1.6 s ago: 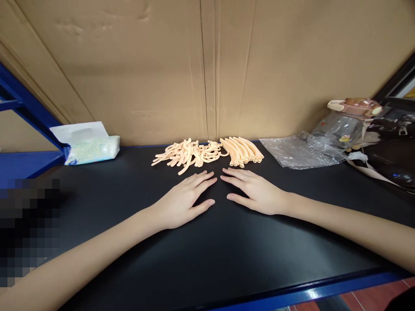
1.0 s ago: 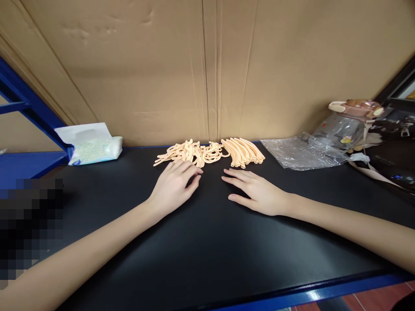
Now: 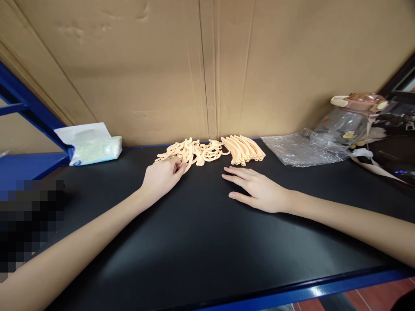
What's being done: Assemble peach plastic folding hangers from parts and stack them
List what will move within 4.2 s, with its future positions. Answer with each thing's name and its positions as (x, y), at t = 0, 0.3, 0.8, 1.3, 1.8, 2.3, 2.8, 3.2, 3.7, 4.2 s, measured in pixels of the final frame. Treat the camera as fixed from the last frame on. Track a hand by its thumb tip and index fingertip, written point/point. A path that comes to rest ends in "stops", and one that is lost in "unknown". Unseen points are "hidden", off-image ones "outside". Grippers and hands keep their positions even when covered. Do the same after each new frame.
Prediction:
peach notched hanger arm: hidden hidden (174, 156) (210, 172) (213, 185) (213, 187) (213, 191) stops
left hand: (184, 165)/(176, 174) (184, 165)/(177, 173) (177, 156)/(175, 163) (194, 175)/(191, 182) (198, 184)/(196, 192) (196, 188)/(189, 199) (193, 175)/(183, 184) (182, 174)/(177, 176) (188, 166)/(179, 168) (193, 165)/(194, 156)
right hand: (230, 196)/(222, 177) (230, 196)/(223, 177) (230, 196)/(222, 178) (230, 196)/(221, 178) (229, 196)/(224, 184) (231, 189)/(232, 190) stops

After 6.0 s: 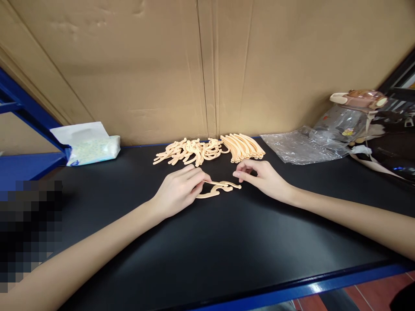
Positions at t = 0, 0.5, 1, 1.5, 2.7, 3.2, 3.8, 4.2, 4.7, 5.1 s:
peach notched hanger arm: (213, 193) (213, 193) (213, 193) (213, 193) (213, 194) (211, 191) (210, 189) (211, 188) (212, 190) (221, 203)
peach notched hanger arm: (219, 183) (214, 182) (214, 183) (214, 183) (214, 183) (212, 183) (211, 184) (212, 183) (213, 185) (221, 198)
peach hanger hook: hidden hidden hidden hidden hidden hidden (210, 150) (206, 143) (212, 151) (228, 178)
left hand: (202, 180)/(208, 183) (197, 179)/(209, 178) (202, 174)/(204, 160) (200, 172)/(202, 167) (211, 193)/(214, 181) (210, 195)/(205, 194) (209, 191)/(202, 195) (209, 190)/(202, 194) (208, 191)/(203, 194) (217, 208)/(212, 204)
right hand: (234, 172)/(239, 178) (233, 183)/(233, 185) (233, 183)/(230, 185) (234, 183)/(230, 185) (230, 165)/(228, 166) (211, 150)/(213, 151) (214, 151)/(215, 152) (214, 151)/(214, 151) (221, 160)/(222, 161) (239, 184)/(238, 187)

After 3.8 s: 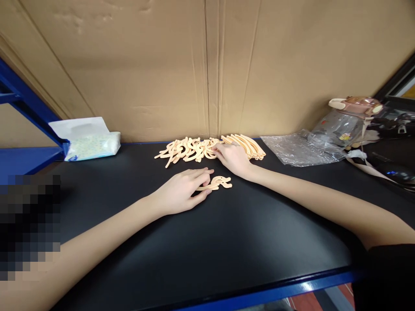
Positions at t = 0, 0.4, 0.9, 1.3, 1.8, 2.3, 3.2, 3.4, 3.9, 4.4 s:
peach notched hanger arm: (212, 187) (213, 187) (214, 188) (222, 201) stops
peach notched hanger arm: (213, 182) (213, 182) (214, 184) (222, 197) stops
peach hanger hook: (211, 149) (208, 142) (215, 150) (229, 177) (226, 183) (225, 189) stops
left hand: (211, 189)/(203, 193) (211, 189)/(203, 192) (210, 190)/(204, 192) (219, 206)/(214, 203) (212, 184)/(222, 168) (211, 184)/(218, 181) (213, 183)/(213, 181) (217, 192)/(218, 176) (217, 192)/(216, 181) (220, 212)/(227, 189)
right hand: (216, 151)/(216, 152) (215, 150)/(215, 151) (223, 159)/(223, 161) (241, 184)/(239, 187) (241, 186)/(237, 189) (240, 187)/(236, 188) (257, 153)/(254, 142) (254, 154)/(253, 141) (254, 155)/(254, 145) (258, 151)/(257, 145)

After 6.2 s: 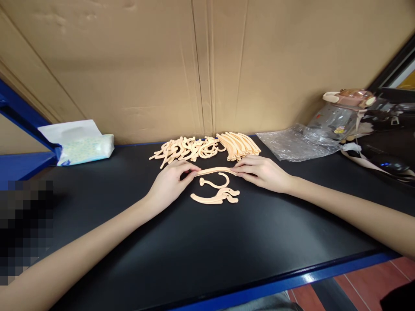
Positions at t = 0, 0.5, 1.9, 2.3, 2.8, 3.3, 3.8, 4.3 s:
peach curved grooved hanger bar: hidden (247, 142) (246, 136) (233, 154) (217, 169) stops
left hand: (199, 171)/(201, 173) (199, 172)/(201, 173) (199, 171)/(201, 174) (188, 166)/(195, 165) (189, 165)/(195, 165) (189, 160)/(197, 165) (194, 171)/(203, 167) (205, 187)/(211, 187)
right hand: (238, 175)/(229, 175) (249, 153)/(245, 142) (265, 137)/(260, 143) (251, 152)/(248, 156) (240, 173)/(239, 172) (240, 177)/(233, 171) (240, 180)/(234, 179) (238, 193)/(233, 188)

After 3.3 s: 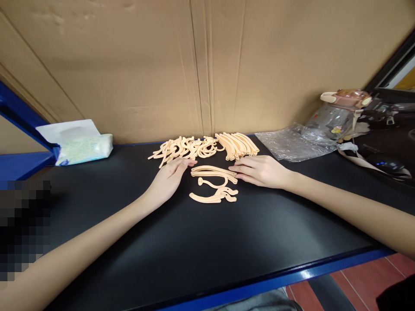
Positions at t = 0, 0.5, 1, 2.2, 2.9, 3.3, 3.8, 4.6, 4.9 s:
peach hanger hook: (218, 187) (218, 187) (217, 187) (222, 177) (224, 183) (226, 184) (242, 175) (237, 176) (234, 173)
left hand: (187, 159)/(196, 164) (193, 170)/(201, 166) (204, 186)/(210, 186) (219, 183)/(219, 182) (228, 191)/(220, 188) (229, 189)/(222, 187) (209, 176)/(217, 174) (214, 185)/(213, 181) (205, 176)/(213, 177)
right hand: (238, 176)/(232, 170) (238, 179)/(233, 178) (236, 192)/(232, 187) (226, 188)/(218, 177) (226, 186)/(228, 188) (225, 188)/(231, 190) (237, 177)/(242, 178) (232, 179)/(234, 180) (229, 177)/(233, 176)

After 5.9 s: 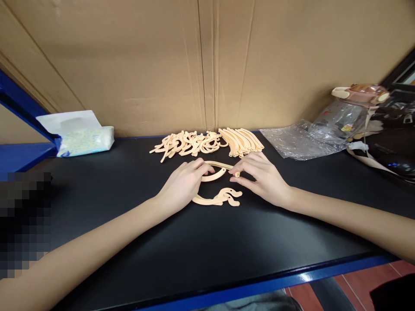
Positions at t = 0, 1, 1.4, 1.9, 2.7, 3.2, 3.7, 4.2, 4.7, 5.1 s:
peach hanger hook: (239, 173) (237, 153) (235, 153) (225, 156) (221, 163) (226, 161) (224, 164) (224, 167) (226, 167) (229, 165)
peach curved grooved hanger bar: (206, 179) (198, 185) (197, 180) (197, 180) (190, 180) (193, 180) (202, 179) stops
left hand: (198, 174)/(212, 174) (219, 184)/(211, 188) (214, 182)/(211, 182) (215, 184)/(214, 180) (212, 176)/(219, 168) (215, 181)/(217, 166) (221, 186)/(223, 179) (224, 187)/(224, 186) (224, 186)/(222, 187) (223, 184)/(223, 182)
right hand: (232, 179)/(232, 176) (235, 179)/(227, 179) (235, 178)/(232, 181) (235, 177)/(231, 182) (230, 184)/(222, 182) (232, 181)/(222, 179) (232, 180)/(226, 178) (230, 184)/(227, 184) (230, 186)/(226, 186) (230, 186)/(223, 183)

